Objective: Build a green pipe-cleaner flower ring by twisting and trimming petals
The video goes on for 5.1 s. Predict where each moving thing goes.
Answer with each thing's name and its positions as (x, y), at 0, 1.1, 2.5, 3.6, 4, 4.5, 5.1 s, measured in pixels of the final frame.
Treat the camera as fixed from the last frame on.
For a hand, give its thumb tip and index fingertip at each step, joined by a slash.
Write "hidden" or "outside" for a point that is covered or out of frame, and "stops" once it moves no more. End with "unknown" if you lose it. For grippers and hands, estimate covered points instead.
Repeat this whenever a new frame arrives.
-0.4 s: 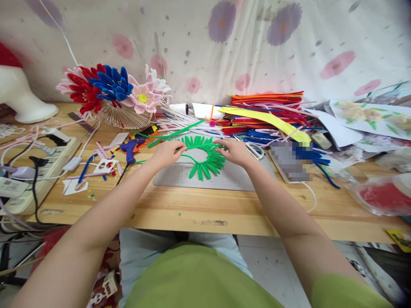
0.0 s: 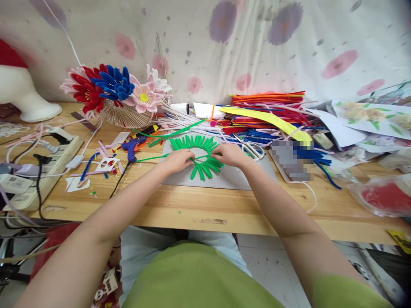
left hand: (192, 162)/(193, 160) (194, 165)/(196, 167) (197, 169)/(198, 166) (196, 169)/(194, 168) (197, 166)/(193, 167) (195, 164)/(193, 159) (196, 162)/(195, 164)
right hand: (211, 155)/(212, 157) (207, 155)/(207, 158) (198, 166)/(197, 167) (196, 166)/(196, 166) (196, 164)/(196, 165) (196, 159)/(196, 161) (198, 162)/(197, 161)

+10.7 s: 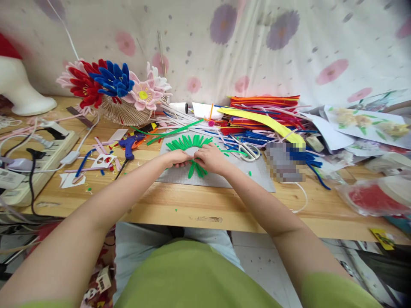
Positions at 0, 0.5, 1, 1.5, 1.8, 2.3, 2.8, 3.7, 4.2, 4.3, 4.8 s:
left hand: (195, 161)/(189, 163) (196, 162)/(192, 166) (196, 157)/(189, 160) (187, 155)/(192, 150) (184, 164)/(191, 161) (187, 156)/(184, 152) (190, 159)/(188, 154) (192, 173)/(191, 172) (189, 171)/(187, 175) (189, 172)/(187, 170) (190, 172)/(186, 170)
right hand: (195, 160)/(196, 160) (195, 165)/(194, 164) (195, 170)/(195, 171) (197, 170)/(191, 167) (192, 173)/(192, 173) (190, 173)/(192, 172) (190, 172)/(189, 170) (189, 165)/(187, 157) (188, 163)/(186, 158) stops

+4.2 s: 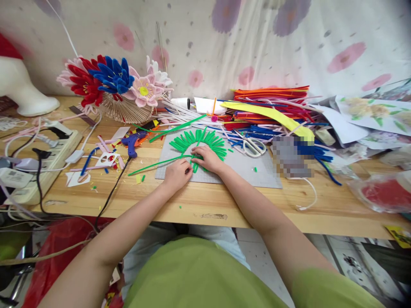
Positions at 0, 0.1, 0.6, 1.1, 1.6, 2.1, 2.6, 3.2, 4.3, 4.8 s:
right hand: (191, 160)/(189, 155) (191, 160)/(190, 155) (191, 158)/(193, 156) (192, 166)/(192, 164) (193, 165)/(191, 157) (193, 166)/(191, 160) (191, 156)/(190, 157) stops

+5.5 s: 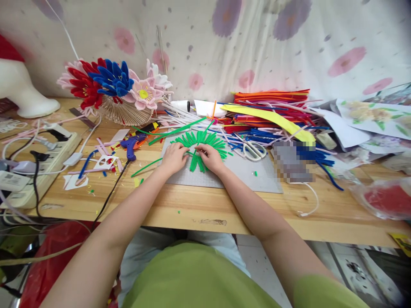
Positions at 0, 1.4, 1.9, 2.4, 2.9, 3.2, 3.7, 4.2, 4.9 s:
left hand: (187, 156)/(189, 152) (202, 173)/(197, 157) (201, 162)/(194, 161) (199, 161)/(194, 160) (200, 161)/(196, 159) (200, 159)/(197, 160) (199, 154)/(196, 153) (201, 156)/(194, 158) (209, 161)/(201, 157)
right hand: (199, 152)/(193, 149) (198, 153)/(196, 151) (196, 156)/(192, 154) (198, 154)/(198, 155) (200, 154)/(199, 154) (198, 152)/(199, 152) (199, 154)/(196, 153) (198, 152)/(196, 153) (199, 151)/(200, 156)

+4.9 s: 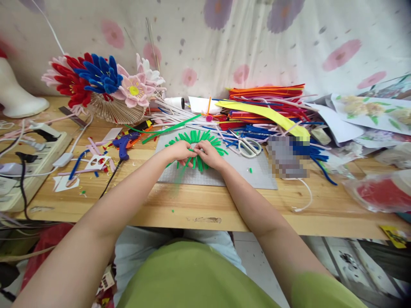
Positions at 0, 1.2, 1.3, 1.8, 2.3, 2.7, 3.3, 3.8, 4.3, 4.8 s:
left hand: (203, 159)/(195, 156) (188, 174)/(184, 171) (187, 174)/(185, 171) (188, 171)/(187, 174) (179, 158)/(179, 154) (177, 141)/(177, 148) (185, 155)/(183, 150) (183, 158)/(187, 156) (186, 159)/(188, 157) (183, 158)/(183, 156)

